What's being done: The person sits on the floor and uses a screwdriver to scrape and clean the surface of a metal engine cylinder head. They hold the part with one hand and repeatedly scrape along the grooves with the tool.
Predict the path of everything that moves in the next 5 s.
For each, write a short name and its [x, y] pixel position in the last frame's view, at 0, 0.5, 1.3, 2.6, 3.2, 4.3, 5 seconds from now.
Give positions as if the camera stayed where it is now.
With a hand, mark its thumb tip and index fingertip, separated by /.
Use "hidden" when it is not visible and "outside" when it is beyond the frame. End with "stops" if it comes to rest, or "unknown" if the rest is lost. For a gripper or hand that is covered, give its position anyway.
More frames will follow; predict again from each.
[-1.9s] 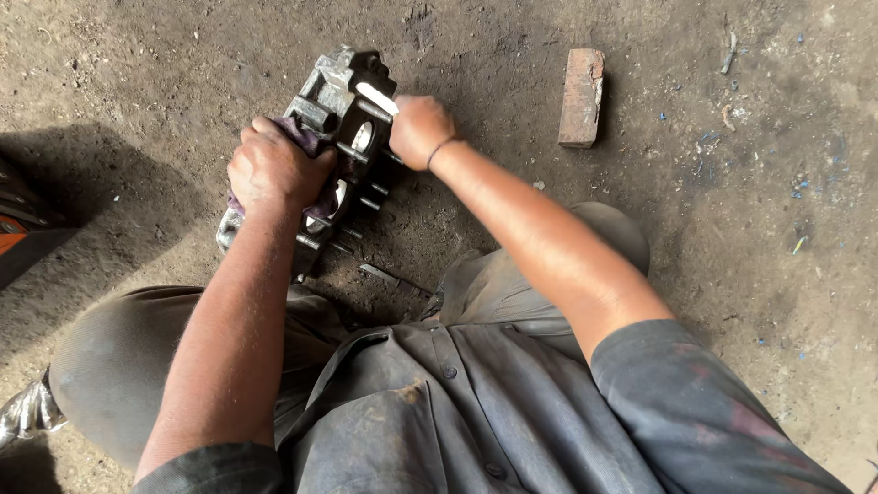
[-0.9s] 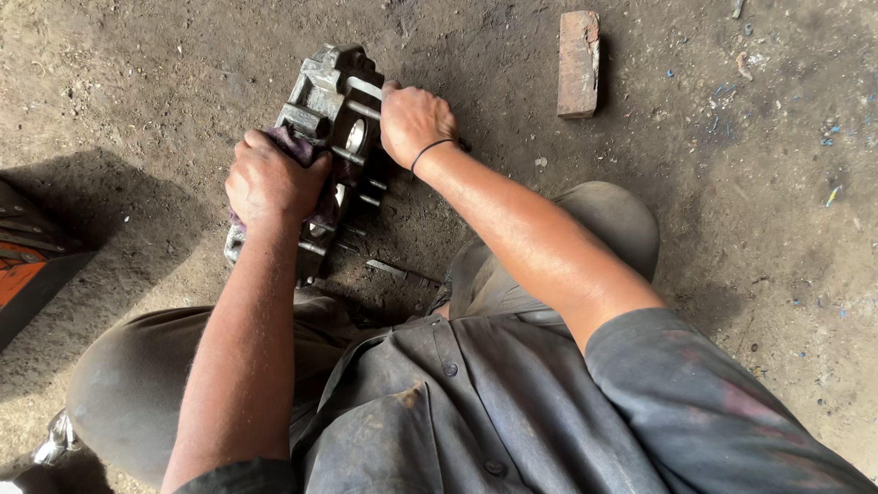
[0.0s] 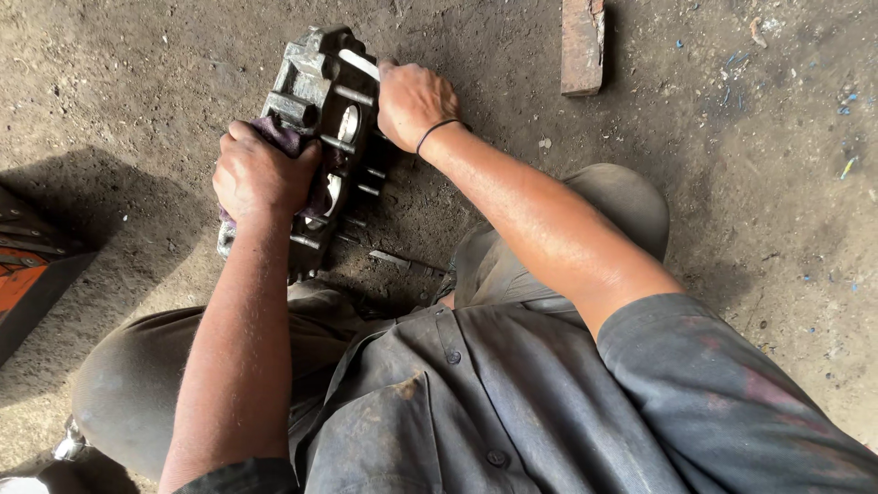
flat-bladed scraper with yellow handle: [388, 81] [384, 91] [387, 90] [387, 116] [389, 92] [388, 117] [401, 84]
purple rag: [279, 136] [281, 138] [283, 138] [287, 141] [279, 139] [297, 145] [295, 143]
left hand: [320, 152]/[244, 143] [323, 153]/[247, 144] [322, 153]/[244, 143] [328, 153]/[254, 142] [320, 154]/[242, 144] [337, 158]/[262, 148] [337, 156]/[263, 145]
right hand: [388, 73]/[386, 54] [392, 88]/[392, 60] [383, 73]/[396, 69] [384, 129]/[392, 135] [393, 99]/[394, 103] [393, 124]/[396, 130] [398, 92]/[404, 99]

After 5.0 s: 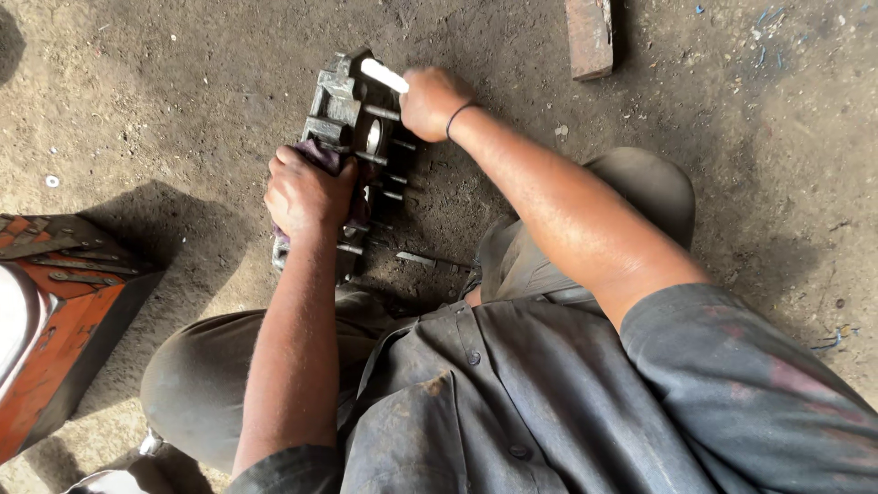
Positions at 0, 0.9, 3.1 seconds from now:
flat-bladed scraper with yellow handle: [410, 89] [412, 49] [373, 116]
right hand: [407, 97]/[415, 103] [369, 50]/[370, 48] [352, 90]/[365, 108]

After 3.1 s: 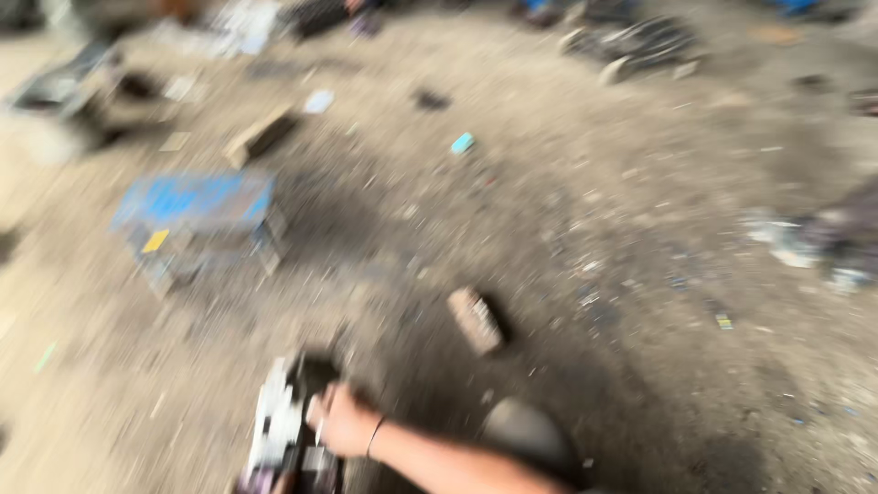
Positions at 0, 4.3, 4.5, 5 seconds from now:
flat-bladed scraper with yellow handle: [324, 423] hidden outside [370, 462]
right hand: [305, 406]/[317, 417] outside outside [361, 460]/[365, 457]

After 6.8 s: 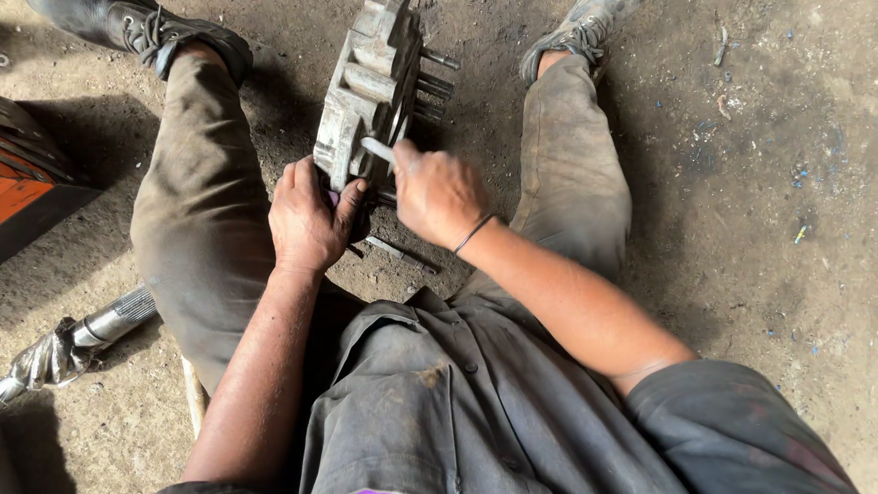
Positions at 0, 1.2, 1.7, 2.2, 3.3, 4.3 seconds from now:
flat-bladed scraper with yellow handle: [409, 165] [405, 161] [401, 162] [392, 183] [399, 197] [408, 201]
purple rag: [333, 199] [326, 195] [325, 194] [328, 196] [350, 199] [356, 205]
left hand: [365, 183]/[318, 163] [358, 179]/[310, 157] [358, 180]/[310, 157] [364, 187]/[311, 156] [388, 186]/[324, 159] [394, 201]/[328, 157]
right hand: [401, 166]/[411, 173] [400, 166]/[406, 170] [390, 169]/[396, 176] [386, 184]/[395, 188] [395, 197]/[408, 201] [400, 202]/[416, 211]

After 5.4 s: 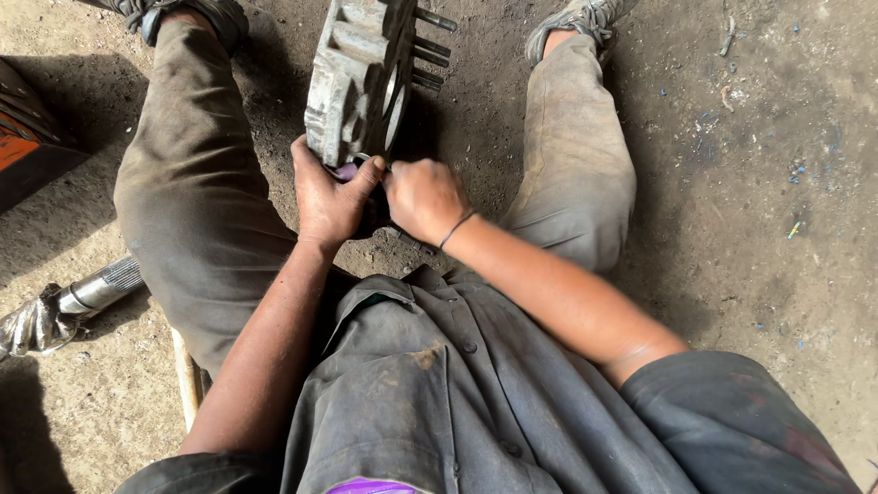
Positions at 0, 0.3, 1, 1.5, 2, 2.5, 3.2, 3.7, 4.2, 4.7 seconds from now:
metal engine cylinder head: [361, 75] [371, 78] [373, 87] [367, 88] [371, 91] [393, 98] [383, 84] [355, 72] [369, 64] [397, 46]
flat-bladed scraper with yellow handle: [392, 172] [402, 177] [408, 208] [397, 190] [397, 193] [399, 221] [441, 190] [436, 217] [406, 182] [432, 103]
purple rag: [346, 172] [359, 173] [358, 180] [344, 184] [358, 174] [353, 209] stops
left hand: [383, 159]/[321, 132] [398, 164]/[331, 133] [395, 178]/[327, 130] [376, 184]/[316, 126] [386, 165]/[329, 124] [387, 180]/[329, 128] [382, 156]/[320, 117] [347, 140]/[290, 106] [367, 147]/[309, 116] [396, 107]/[333, 82]
right hand: [389, 174]/[399, 183] [400, 182]/[408, 192] [387, 204]/[390, 209] [395, 195]/[402, 203] [396, 206]/[405, 209] [396, 234]/[409, 241] [429, 200]/[434, 195] [444, 235]/[434, 210] [417, 196]/[400, 162] [407, 125]/[423, 131]

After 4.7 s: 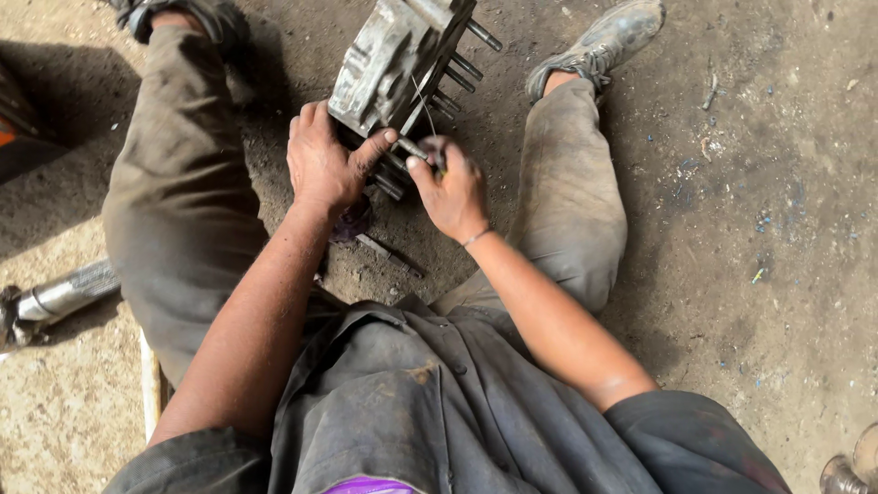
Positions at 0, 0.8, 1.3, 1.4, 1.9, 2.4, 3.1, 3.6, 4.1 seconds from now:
metal engine cylinder head: [405, 75] [407, 94] [365, 160] [359, 169] [349, 168] [349, 161] stops
flat-bladed scraper with yellow handle: [435, 136] [473, 100] [446, 164] [448, 169] [441, 160] [445, 160] [466, 172] [456, 161] [452, 162]
left hand: [399, 137]/[337, 104] [419, 115]/[362, 82] [399, 156]/[346, 124] [400, 155]/[348, 123] [380, 151]/[319, 118] [403, 189]/[367, 150] [477, 199]/[482, 177] [471, 180]/[468, 166] [469, 181]/[466, 166]
right hand: [408, 154]/[424, 161] [451, 109]/[440, 136] [427, 159]/[430, 157] [439, 166]/[438, 164] [443, 165]/[445, 176] [454, 182]/[455, 175] [490, 207]/[496, 210] [476, 192]/[482, 192] [467, 195]/[474, 193]

